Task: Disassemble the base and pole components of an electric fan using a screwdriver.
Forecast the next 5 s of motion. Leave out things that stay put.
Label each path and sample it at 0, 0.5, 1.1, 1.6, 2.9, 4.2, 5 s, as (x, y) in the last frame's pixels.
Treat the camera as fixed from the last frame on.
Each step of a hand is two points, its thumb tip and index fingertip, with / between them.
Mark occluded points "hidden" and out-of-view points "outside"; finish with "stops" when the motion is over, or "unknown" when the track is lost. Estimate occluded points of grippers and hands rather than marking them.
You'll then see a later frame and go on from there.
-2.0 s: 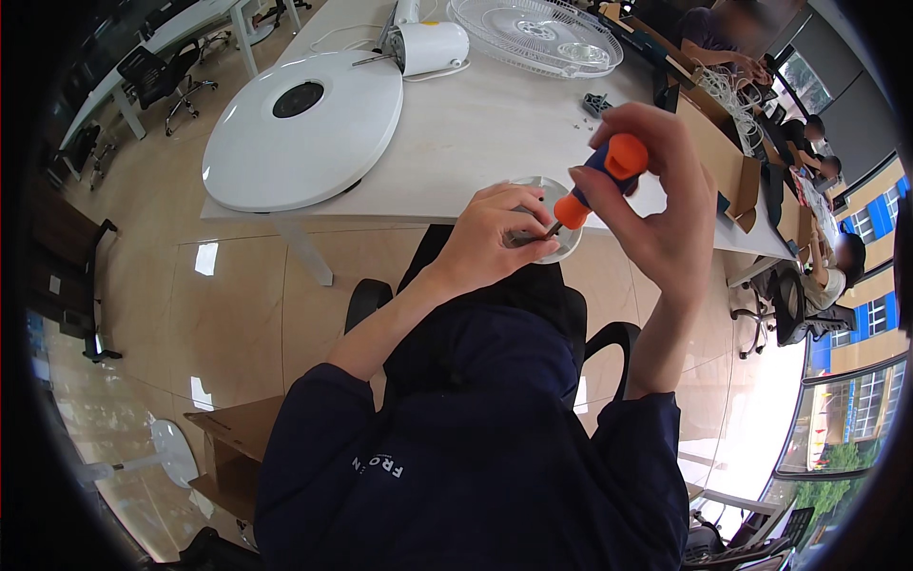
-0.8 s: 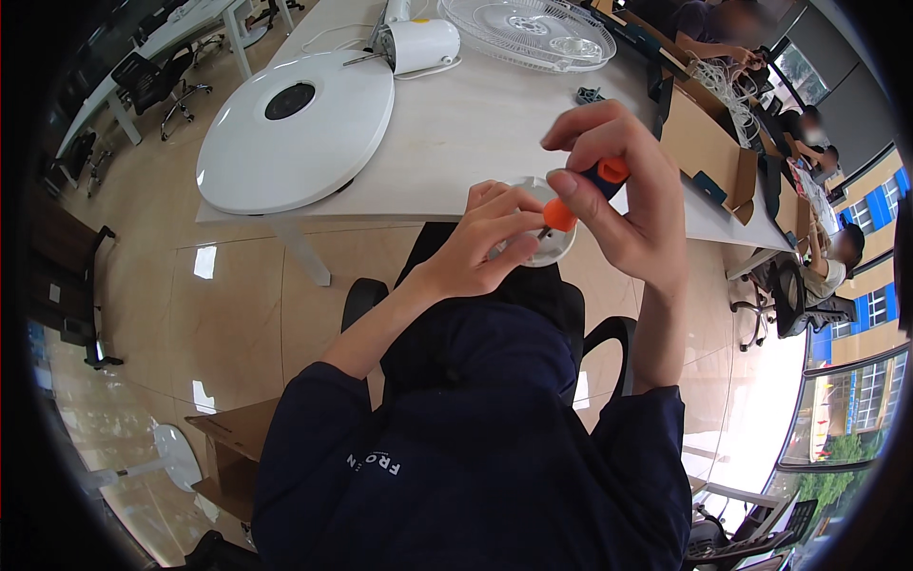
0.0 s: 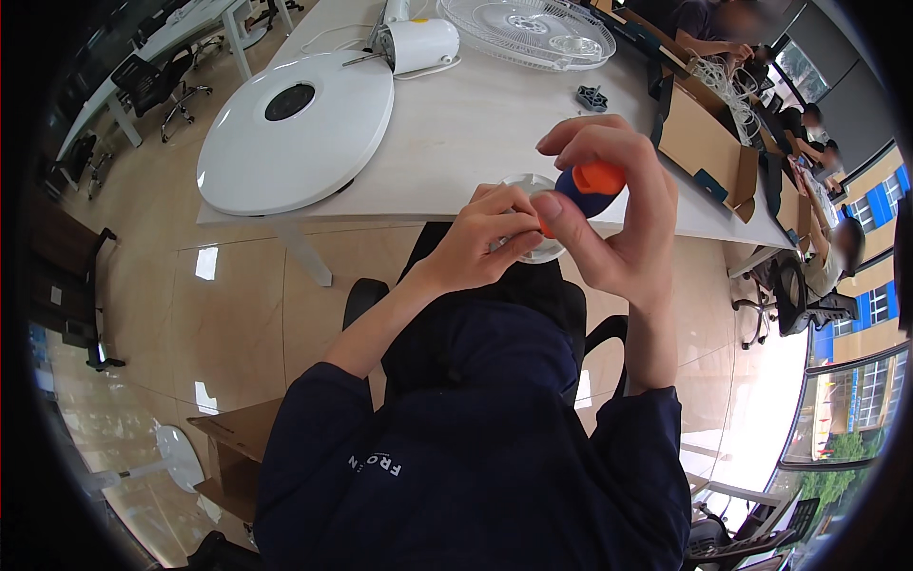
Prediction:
orange and blue screwdriver: (578, 196) (588, 188) (586, 189) (584, 196) (590, 202) (558, 274) (573, 290)
white plastic fan pole: (544, 254) (548, 253) (545, 250) (537, 253) (539, 252) (511, 252) (525, 262)
round metal plate with holes: (528, 214) (532, 214) (532, 212) (525, 216) (527, 215) (525, 215) (546, 225)
left hand: (548, 244)/(542, 231) (548, 246)/(539, 232) (543, 247)/(536, 229) (541, 248)/(534, 236) (541, 253)/(535, 233) (529, 123)/(530, 124) (552, 151)/(547, 127)
right hand: (542, 199)/(564, 141) (560, 186)/(586, 123) (558, 190)/(583, 135) (556, 196)/(577, 145) (570, 201)/(585, 138) (530, 263)/(541, 244) (543, 272)/(557, 250)

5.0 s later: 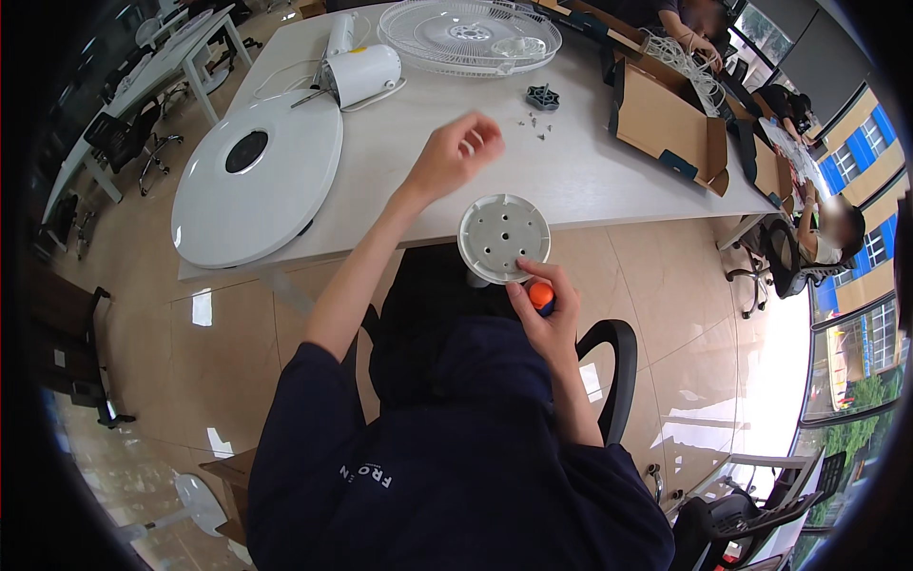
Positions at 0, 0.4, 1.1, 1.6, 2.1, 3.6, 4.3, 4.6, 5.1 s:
orange and blue screwdriver: (541, 297) (519, 296) (505, 290) (504, 294) (502, 295) (514, 347) (527, 280) (539, 253) (599, 167)
white plastic fan pole: (488, 277) (477, 279) (490, 277) (484, 248) (489, 247) (379, 197) (386, 113) (391, 107) (396, 108)
round metal plate with holes: (504, 237) (482, 234) (480, 242) (412, 158) (428, 149) (436, 147) stops
left hand: (502, 160)/(494, 136) (494, 261)/(477, 197) (497, 246)/(468, 214) (404, 144)/(407, 153) (425, 139)/(413, 156) (402, 286)/(385, 247) (393, 99)/(372, 101) (393, 94)/(376, 100) (397, 98)/(397, 107)
right hand: (508, 284)/(519, 260) (495, 281)/(540, 233) (475, 280)/(488, 258) (476, 280)/(488, 259) (479, 280)/(491, 258) (525, 320)/(527, 279) (572, 268)/(570, 262) (573, 250)/(552, 233) (605, 162)/(613, 156)

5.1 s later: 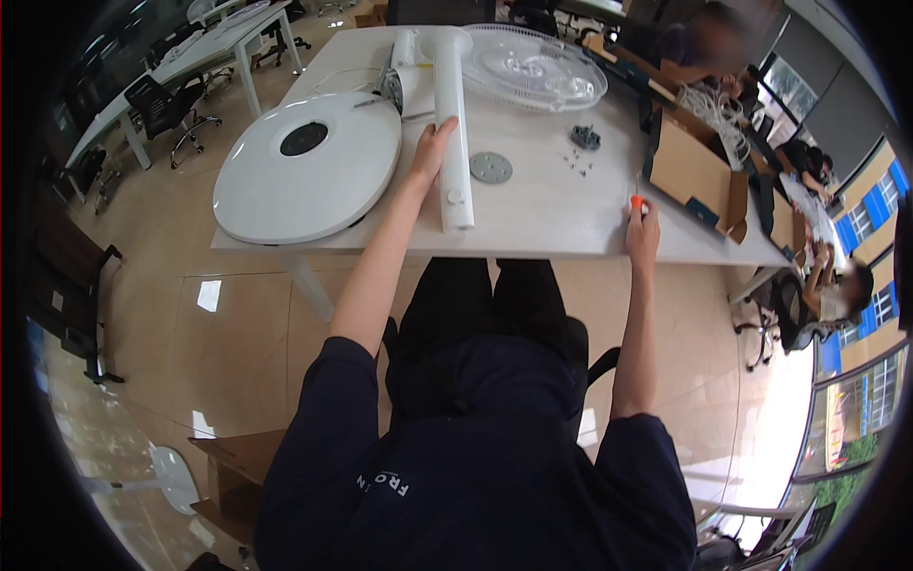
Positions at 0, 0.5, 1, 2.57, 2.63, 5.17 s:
orange and blue screwdriver: (636, 204) (633, 199) (618, 196) stops
right hand: (637, 204)/(644, 200) (627, 199)/(637, 190) (645, 209)/(663, 209) (502, 276)/(501, 271) (511, 261)/(511, 256) (443, 200)/(477, 162)

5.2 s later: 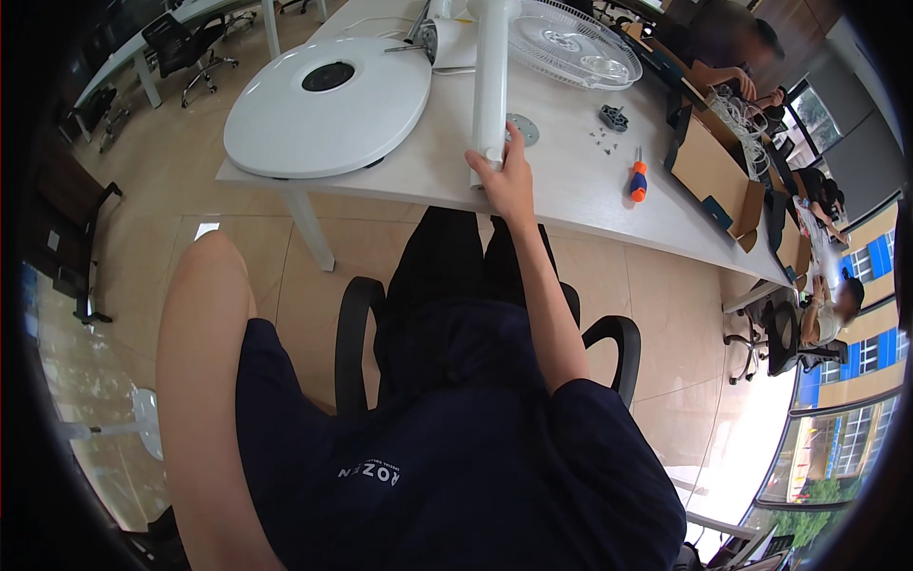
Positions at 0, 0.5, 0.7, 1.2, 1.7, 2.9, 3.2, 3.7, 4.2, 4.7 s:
white plastic fan pole: (491, 79) (503, 82) (496, 83) (511, 79) (500, 85) (264, 248) (153, 281) (279, 332) (322, 342) (365, 363)
tall open cardboard box: (214, 438) (214, 438) (214, 438) (214, 438) (277, 431) (284, 341) stops
right hand: (464, 157)/(503, 125) (490, 154)/(520, 127) (484, 148)/(513, 123) (491, 142)/(521, 118) (478, 154)/(513, 125) (386, 385)/(369, 294) (387, 372)/(367, 309) (399, 344)/(389, 328) (372, 350)/(350, 332) (370, 366)/(346, 352)

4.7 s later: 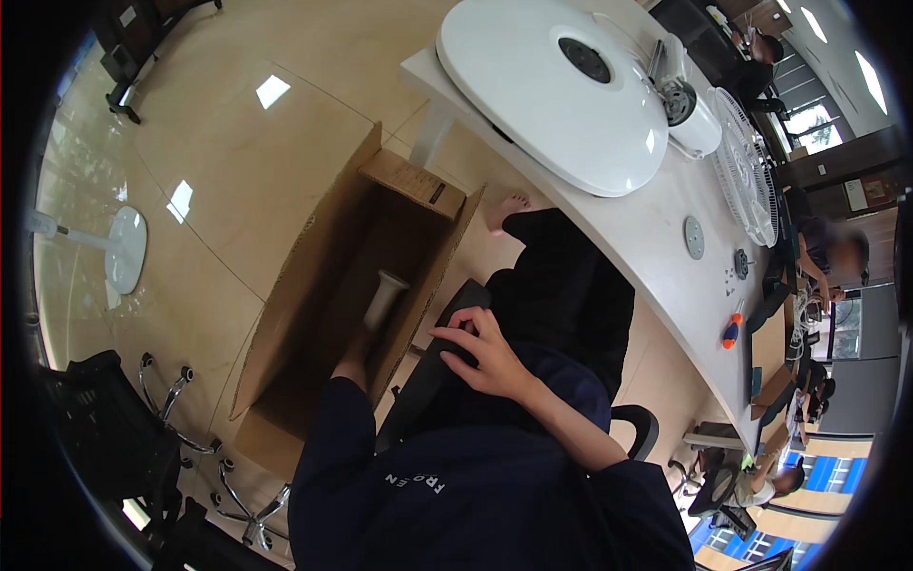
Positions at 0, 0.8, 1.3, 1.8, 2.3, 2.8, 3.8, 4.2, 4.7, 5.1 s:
chrome metal tube: (656, 60) (656, 60) (656, 60) (649, 60) (654, 6) (259, 253) (358, 312) (369, 318) (369, 311) (365, 303)
left hand: (370, 343)/(360, 334) (350, 279)/(346, 284) (631, 107)/(636, 93) (622, 77)/(607, 69) (599, 19)/(579, 30) (195, 382)/(192, 380) (345, 318)/(337, 313) (369, 318)/(371, 321) (378, 328)/(373, 323) (366, 286)/(369, 280)
right hand: (447, 356)/(434, 332) (471, 369)/(456, 356) (705, 277)/(702, 274) (642, 293)/(644, 287) (638, 295)/(641, 288) (588, 325)/(586, 320) (432, 421)/(400, 361) (443, 393)/(409, 378) (442, 394)/(404, 384) (422, 427)/(390, 371)

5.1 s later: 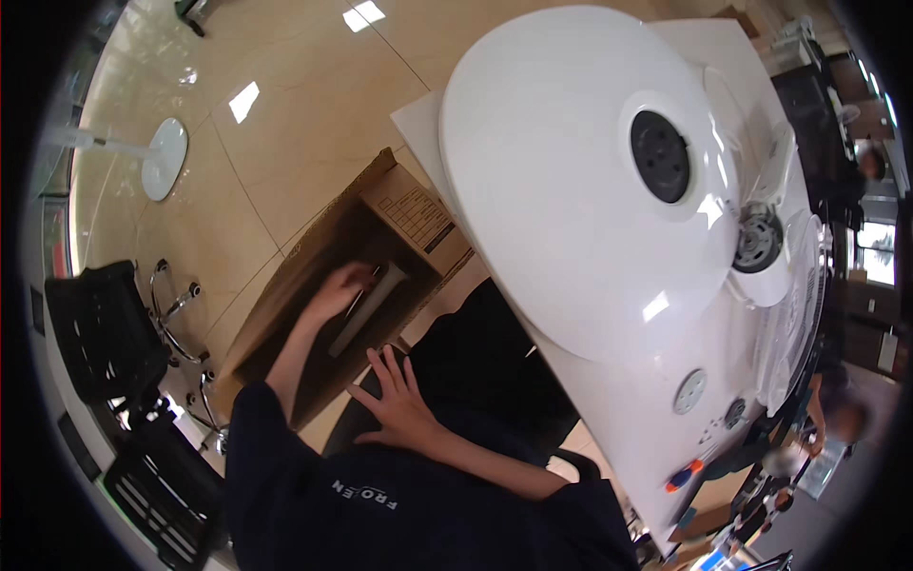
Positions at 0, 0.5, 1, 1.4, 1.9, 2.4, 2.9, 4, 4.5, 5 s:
white fan motor head with cord: (765, 240) (765, 240) (765, 240) (732, 207) (732, 214) (748, 227) (801, 255) (835, 370) (723, 565) outside
left hand: (364, 281)/(370, 272) (595, 319)/(618, 260) (596, 292)/(614, 247) (590, 307)/(605, 258) (706, 178)/(706, 160) (721, 161)/(711, 140) (787, 40)/(774, 48) (300, 461)/(287, 398) unknown
right hand: (362, 438)/(350, 384) (470, 457)/(465, 416) (775, 216)/(789, 205) (740, 157)/(734, 169) (739, 166)/(731, 172) (763, 171)/(760, 164) (821, 181)/(814, 137) (874, 316)/(865, 171) unknown

